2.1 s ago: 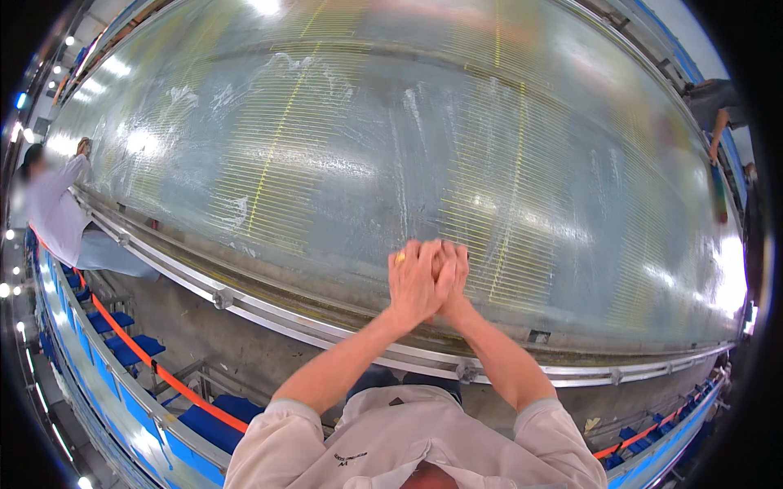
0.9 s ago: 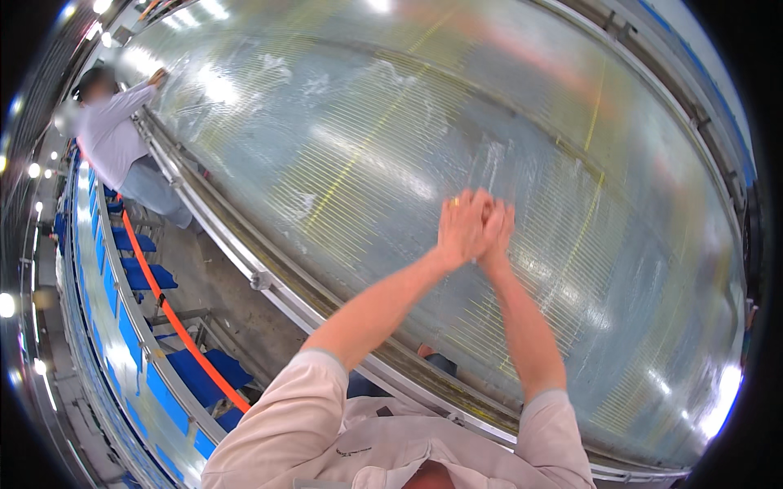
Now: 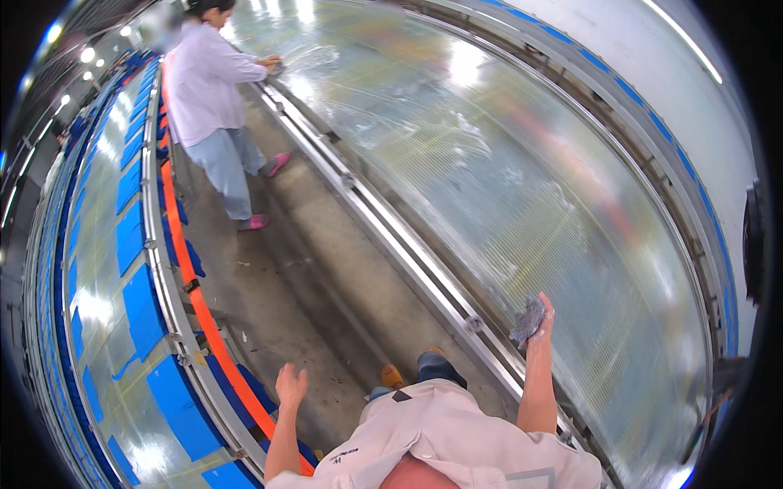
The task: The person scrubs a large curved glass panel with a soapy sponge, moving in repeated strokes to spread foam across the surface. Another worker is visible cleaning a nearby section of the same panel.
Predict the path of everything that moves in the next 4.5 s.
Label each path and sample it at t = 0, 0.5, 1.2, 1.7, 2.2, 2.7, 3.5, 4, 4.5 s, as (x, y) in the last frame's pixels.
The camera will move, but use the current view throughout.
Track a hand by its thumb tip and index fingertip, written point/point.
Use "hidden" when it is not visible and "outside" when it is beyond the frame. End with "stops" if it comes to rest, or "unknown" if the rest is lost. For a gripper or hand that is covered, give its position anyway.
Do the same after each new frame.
grey scrubbing sponge: (527, 322) (376, 221) (303, 191) (335, 147) (345, 122) (348, 110) (348, 111) (349, 111) (396, 76)
left hand: (307, 372)/(297, 366) (284, 372)/(281, 376) (226, 264)/(224, 266) (249, 189)/(248, 189) (315, 121)/(318, 104) (350, 110)/(357, 102) (370, 99)/(373, 92) (356, 112)/(360, 102) (396, 74)/(396, 70)
right hand: (546, 296)/(537, 295) (371, 188)/(368, 205) (307, 166)/(303, 179) (340, 127)/(340, 140) (332, 119)/(341, 123) (339, 113)/(347, 114) (356, 101)/(362, 102) (339, 113)/(344, 113) (387, 78)/(394, 76)

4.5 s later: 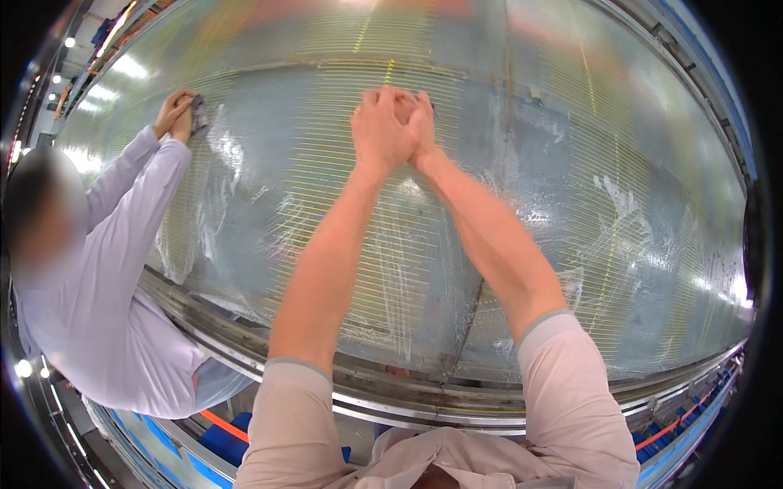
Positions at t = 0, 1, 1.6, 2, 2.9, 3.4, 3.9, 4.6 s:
grey scrubbing sponge: (406, 110) (386, 148) (414, 273) (424, 295) (417, 286) (414, 281) (370, 96) (361, 328)
left hand: (418, 113)/(402, 97) (410, 150)/(392, 137) (438, 288)/(420, 260) (444, 310)/(427, 282) (434, 253)/(411, 232) (436, 289)/(413, 266) (384, 94)/(366, 83) (381, 345)/(361, 318)
right hand: (383, 119)/(388, 102) (364, 150)/(367, 136) (426, 257)/(403, 259) (410, 304)/(407, 284) (394, 252)/(388, 236) (388, 282)/(388, 266) (342, 103)/(347, 98) (347, 341)/(350, 326)

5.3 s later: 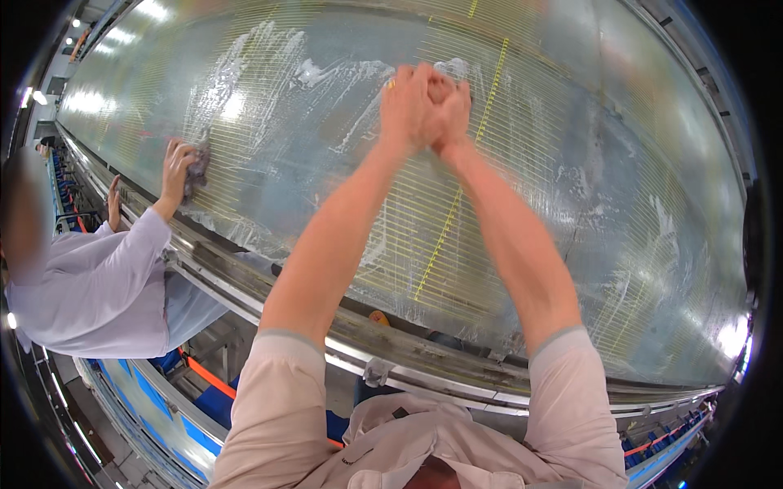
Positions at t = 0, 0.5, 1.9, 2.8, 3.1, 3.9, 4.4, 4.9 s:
grey scrubbing sponge: (437, 92) (405, 294) (434, 291) (436, 283) (436, 281) (407, 277) (387, 275) (376, 268)
left hand: (454, 93)/(438, 77) (423, 318)/(414, 288) (459, 315)/(455, 284) (507, 154)/(497, 137) (458, 309)/(455, 278) (534, 81)/(523, 68) (405, 305)/(393, 274) (490, 97)/(476, 88)
right hand: (405, 93)/(407, 83) (378, 301)/(387, 282) (413, 285)/(415, 272) (464, 143)/(467, 133) (424, 272)/(428, 259) (490, 88)/(491, 80) (385, 279)/(388, 268) (450, 100)/(444, 95)

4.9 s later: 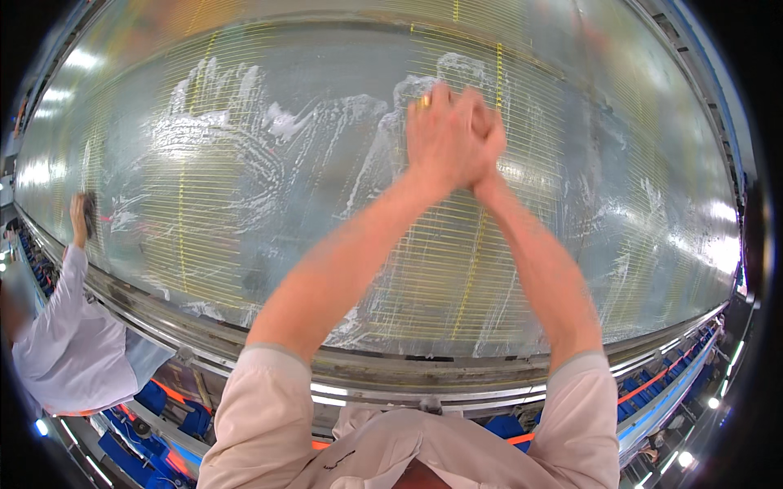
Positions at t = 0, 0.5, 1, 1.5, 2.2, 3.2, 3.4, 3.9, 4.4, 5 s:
grey scrubbing sponge: (403, 314) (390, 311) (377, 308) (397, 45) (325, 298) (263, 277) (251, 273) (224, 172) (213, 80) (186, 271)
left hand: (496, 122)/(478, 111) (476, 147)/(459, 132) (402, 333)/(387, 311) (422, 46)/(404, 31) (345, 324)/(328, 301) (266, 165)/(258, 150) (260, 291)/(243, 268) (225, 156)/(216, 140) (215, 77)/(215, 67) (192, 279)/(179, 258)
right hand: (445, 122)/(435, 113) (424, 145)/(424, 132) (368, 306)/(373, 290) (371, 57)/(377, 43) (320, 304)/(319, 289) (244, 173)/(249, 163) (253, 279)/(256, 268) (215, 158)/(218, 147) (196, 90)/(206, 85) (177, 280)/(183, 265)

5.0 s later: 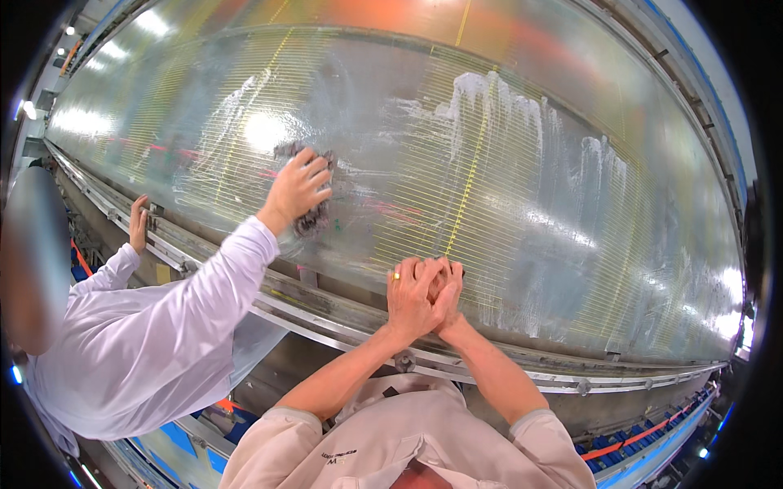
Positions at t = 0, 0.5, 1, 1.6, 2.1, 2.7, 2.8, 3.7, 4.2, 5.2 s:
grey scrubbing sponge: (432, 275) (418, 79) hidden hidden hidden (372, 253) hidden hidden hidden (338, 257)
left hand: (451, 284)/(441, 260) (422, 68)/(414, 65) (429, 225)/(423, 206) (459, 159)/(453, 143) (455, 93)/(449, 86) (390, 259)/(381, 239) (394, 222)/(386, 203) (403, 251)/(397, 234) (445, 167)/(438, 152) (354, 268)/(346, 245)
right hand: (403, 284)/(407, 268) (389, 87)/(394, 87) (394, 224)/(397, 211) (420, 159)/(424, 154) (418, 95)/(425, 97) (357, 256)/(361, 238) (362, 227)/(367, 214) (367, 247)/(377, 240) (408, 165)/(416, 164) (315, 268)/(327, 243)

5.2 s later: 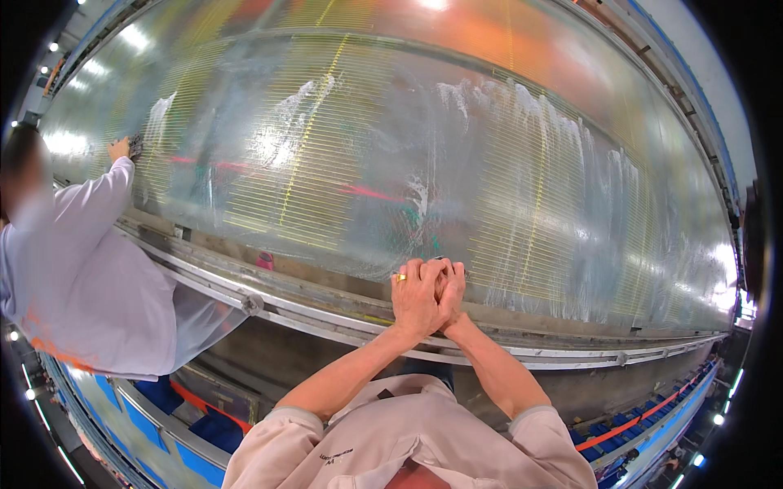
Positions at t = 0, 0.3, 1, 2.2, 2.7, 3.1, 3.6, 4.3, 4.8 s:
grey scrubbing sponge: (432, 274) hidden hidden hidden (367, 215) (315, 105) (433, 261) (381, 95) (441, 271)
left hand: (452, 283)/(443, 262) (447, 187)/(441, 174) (447, 228)/(439, 216) (410, 215)/(402, 201) (376, 209)/(364, 196) (314, 95)/(309, 92) (453, 266)/(442, 245) (379, 82)/(372, 78) (461, 274)/(456, 256)
right hand: (408, 287)/(414, 261) (410, 195)/(414, 181) (405, 234)/(410, 221) (381, 225)/(383, 219) (346, 227)/(352, 213) (297, 119)/(301, 117) (406, 265)/(410, 260) (353, 105)/(356, 100) (422, 273)/(427, 266)

